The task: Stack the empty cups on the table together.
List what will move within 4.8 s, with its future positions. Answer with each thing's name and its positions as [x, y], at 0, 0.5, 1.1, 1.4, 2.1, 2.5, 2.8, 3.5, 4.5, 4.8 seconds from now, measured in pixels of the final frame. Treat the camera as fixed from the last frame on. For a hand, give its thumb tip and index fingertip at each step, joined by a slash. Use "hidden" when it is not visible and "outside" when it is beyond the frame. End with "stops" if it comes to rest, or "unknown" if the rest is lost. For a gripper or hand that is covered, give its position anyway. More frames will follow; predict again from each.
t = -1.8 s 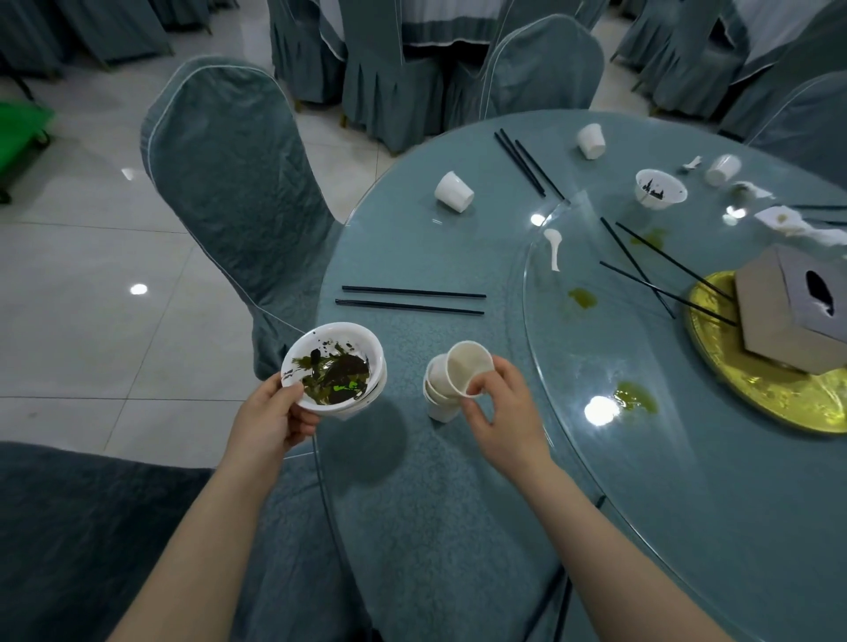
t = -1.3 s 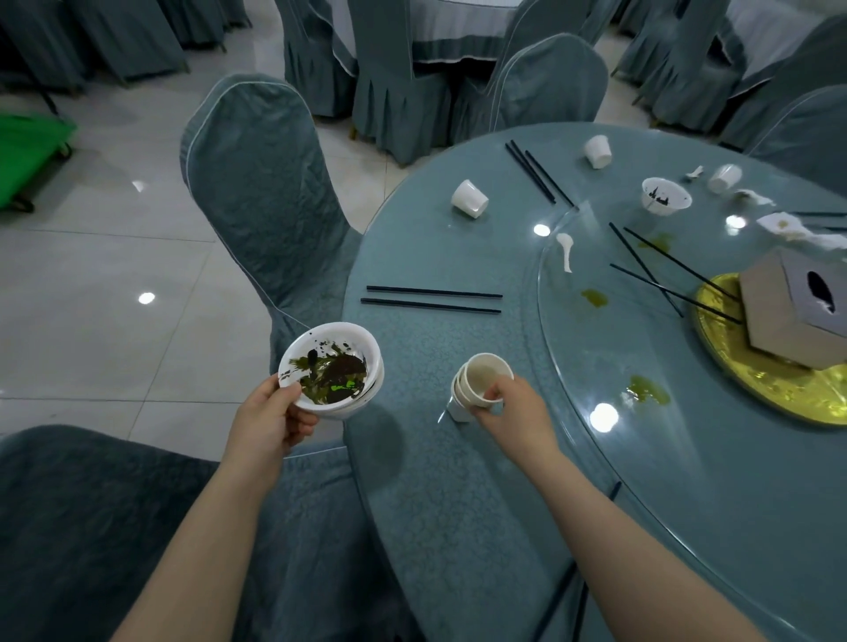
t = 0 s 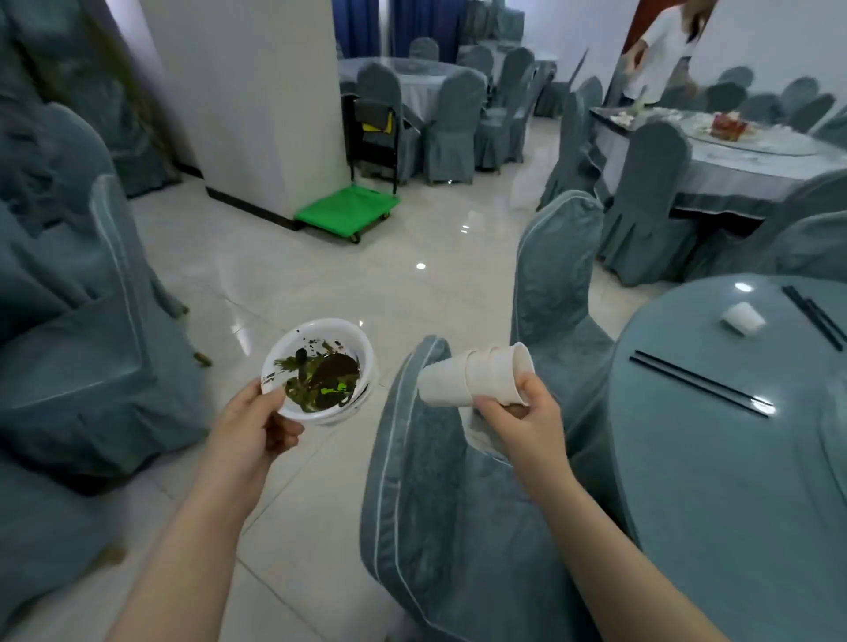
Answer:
stack of dirty white bowls: [319, 372] [139, 340] [245, 218] [327, 182] [523, 131] [609, 111] [665, 105] [783, 139] outside outside
stack of white paper cups: [474, 377] [232, 314] [306, 202] [396, 192] [579, 157] [651, 163] [680, 163] [762, 205] outside outside
left hand: [282, 392]/[297, 385] [91, 354]/[105, 335] [216, 218]/[225, 212] [306, 184]/[315, 177] [508, 134]/[514, 135] [596, 117]/[601, 115] [655, 110]/[662, 109] [777, 137]/[784, 140] outside outside
right hand: [476, 400]/[487, 386] [233, 330]/[252, 310] [302, 205]/[316, 188] [390, 196]/[404, 181] [573, 154]/[598, 156] [647, 166]/[667, 159] [675, 164]/[695, 161] [757, 201]/[772, 208] outside outside

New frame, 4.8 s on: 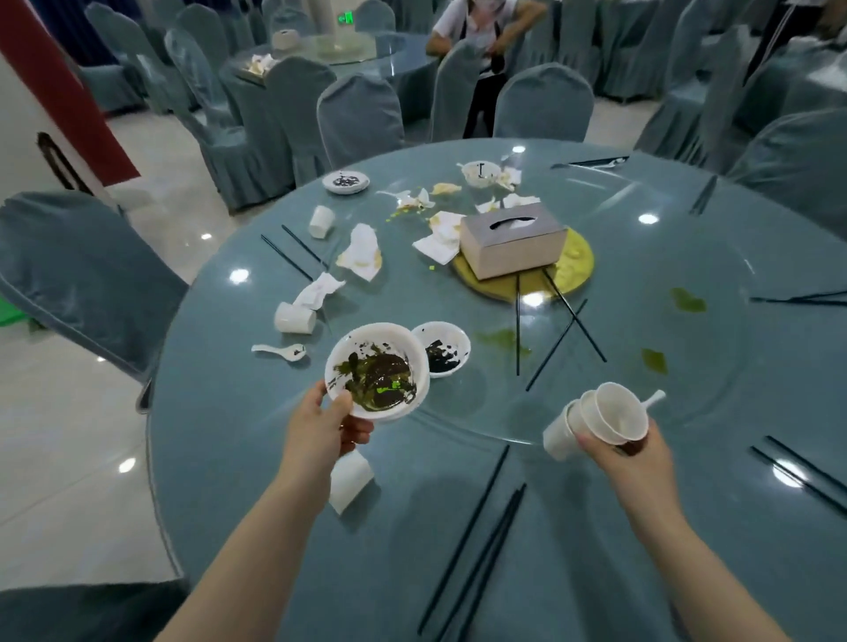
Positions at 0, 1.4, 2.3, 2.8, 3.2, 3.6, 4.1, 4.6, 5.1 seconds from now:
stack of dirty white bowls: [377, 372] [437, 346] [437, 346] [437, 346] [437, 346] [437, 346] [437, 346] [437, 346] [420, 361]
stack of white paper cups: [594, 422] [582, 375] [582, 375] [582, 375] [582, 375] [582, 375] [582, 375] [592, 368] [573, 373]
white paper cup: [724, 605] [724, 605] [625, 574] [527, 504] [568, 470] [642, 405] [607, 340] hidden hidden
white paper cup: [349, 481] [349, 481] [394, 509] [465, 506] [530, 489] [605, 417] [594, 358] hidden hidden
left hand: [343, 394]/[354, 382] [364, 417]/[365, 399] [362, 499]/[369, 488] [453, 476]/[456, 471] [529, 449]/[526, 452] [546, 410]/[560, 411] [450, 408]/[461, 402] [429, 354]/[426, 371] [407, 389]/[414, 383]
right hand: [575, 433]/[602, 404] [614, 465]/[624, 435] [606, 605]/[643, 563] [522, 535]/[550, 477] [535, 509]/[551, 429] [605, 432]/[639, 369] [588, 360]/[610, 314] [566, 394]/[630, 333] [551, 404]/[578, 361]

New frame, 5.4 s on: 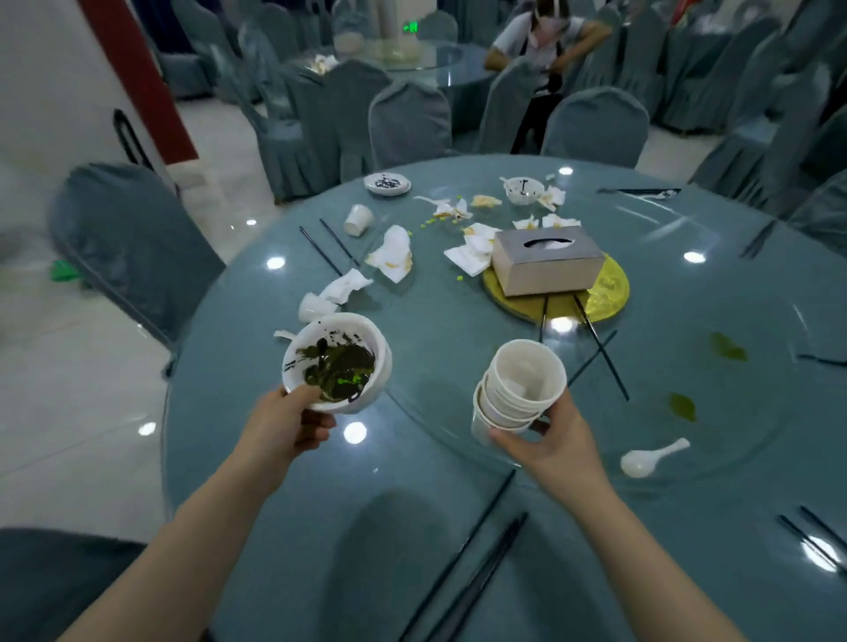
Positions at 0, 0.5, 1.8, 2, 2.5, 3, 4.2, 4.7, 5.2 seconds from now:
stack of dirty white bowls: [337, 363] outside outside outside outside [88, 174] [255, 234] stops
stack of white paper cups: [517, 392] [98, 593] outside outside outside [164, 245] [251, 249] stops
white paper cup: [316, 308] [316, 308] [316, 308] [316, 308] [316, 308] [316, 308] [316, 308] [309, 311] [292, 256]
left hand: [315, 393]/[322, 398] outside outside outside outside [86, 189]/[91, 189] [236, 247]/[247, 249] [217, 237]/[226, 240] [222, 227]/[229, 230]
right hand: [487, 432]/[515, 380] outside/[93, 581] outside outside outside/[27, 265] [175, 272]/[205, 254] [257, 288]/[283, 269] [298, 322]/[318, 292] [274, 254]/[301, 243]

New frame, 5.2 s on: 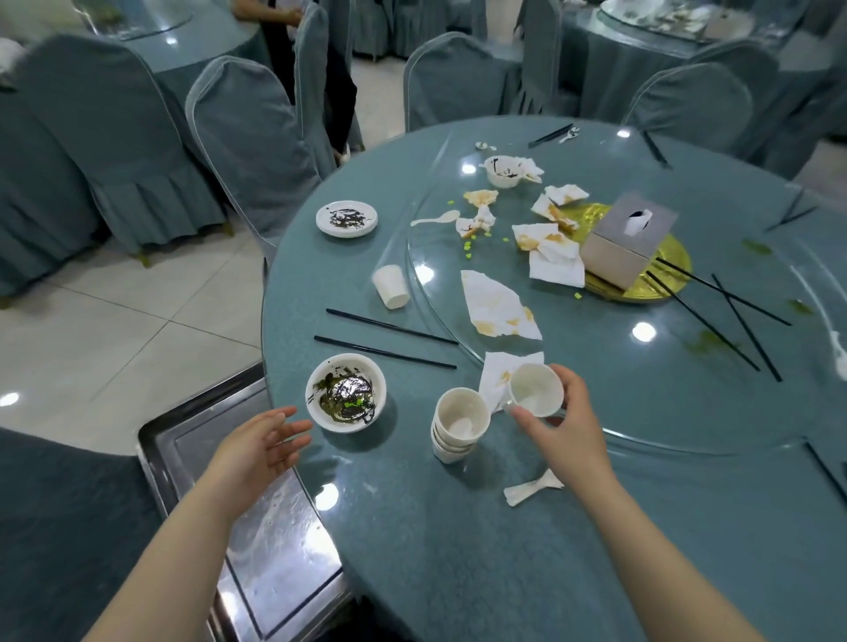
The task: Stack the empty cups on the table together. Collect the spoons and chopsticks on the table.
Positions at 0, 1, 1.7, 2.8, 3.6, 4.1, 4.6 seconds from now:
stack of white paper cups: [458, 425] [458, 425] [493, 354] [492, 358] [474, 380] stops
white paper cup: [533, 392] [480, 393] hidden hidden hidden hidden hidden
white paper cup: [390, 286] [390, 286] [390, 286] [489, 294] [483, 358] hidden hidden
left hand: [281, 415]/[295, 411] [309, 380]/[324, 376] [390, 301]/[387, 294] [473, 300]/[470, 294] [471, 380]/[482, 342] [446, 341]/[459, 319] [452, 324]/[465, 313]
right hand: [510, 406]/[543, 369] [463, 422]/[482, 363] [479, 368]/[507, 321] [472, 370]/[497, 336] [504, 425]/[528, 379] [559, 452]/[553, 393] [614, 438]/[624, 436]

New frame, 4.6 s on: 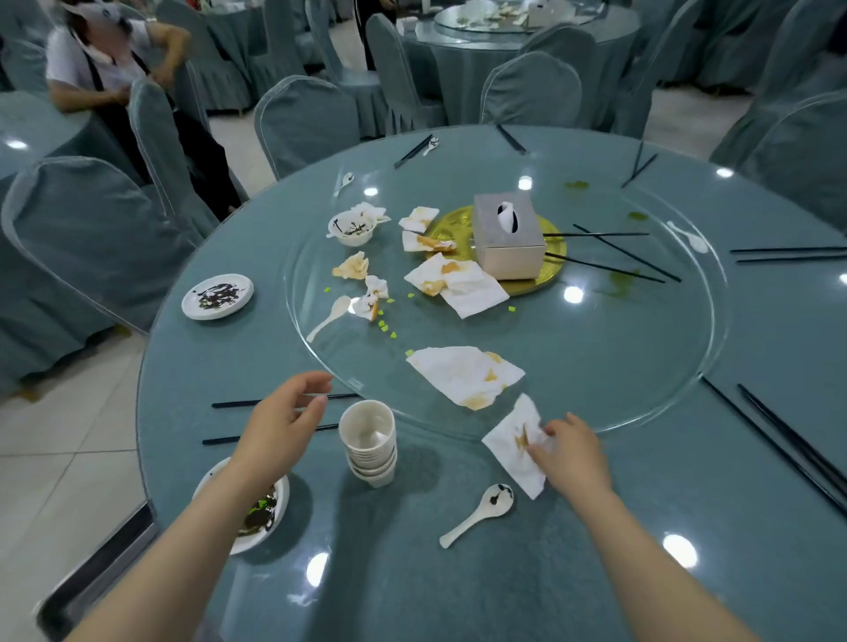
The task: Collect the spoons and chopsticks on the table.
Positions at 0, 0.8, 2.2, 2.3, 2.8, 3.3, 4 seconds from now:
dirty white bowl: [352, 228] [352, 228] [428, 330] [430, 333] [397, 316] [271, 369] [187, 494]
white soup spoon: [331, 315] [331, 315] [559, 349] [547, 348] [486, 341] [318, 365] [180, 494]
white soup spoon: hidden [367, 276] [442, 335] [443, 340] [410, 331] [276, 387] [201, 493]
left hand: [321, 397]/[331, 379] [316, 369]/[328, 357] [404, 342]/[406, 341] [405, 343]/[408, 336] [362, 330]/[364, 312] [222, 395]/[217, 370] [130, 536]/[121, 511]
right hand: [531, 444]/[542, 436] [506, 399]/[505, 388] [554, 383]/[560, 389] [544, 380]/[550, 386] [504, 373]/[501, 367] [336, 387]/[351, 385] [252, 480]/[242, 481]

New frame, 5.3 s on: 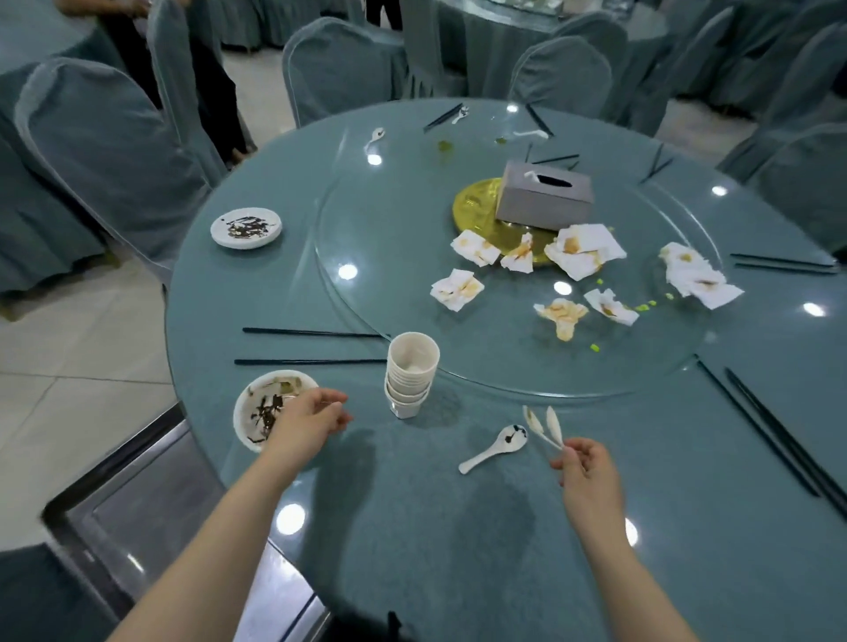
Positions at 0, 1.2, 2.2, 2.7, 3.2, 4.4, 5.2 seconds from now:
white soup spoon: [555, 428] [512, 430] [519, 435] [509, 450] [465, 443] [587, 379] [620, 370]
white soup spoon: [536, 426] [512, 433] [519, 437] [509, 450] [465, 443] [587, 379] [620, 370]
stained white soup spoon: [498, 446] [498, 446] [498, 446] [509, 450] [464, 444] [589, 379] [620, 370]
left hand: [336, 406]/[343, 400] [405, 499]/[368, 420] [404, 499]/[367, 421] [384, 473]/[380, 440] [453, 448]/[448, 430] [581, 384]/[587, 381] [622, 376]/[628, 375]
right hand: [565, 452]/[561, 449] [531, 450]/[522, 440] [535, 456]/[528, 445] [521, 479]/[511, 461] [486, 472]/[470, 446] [615, 425]/[622, 410] [769, 452]/[818, 447]

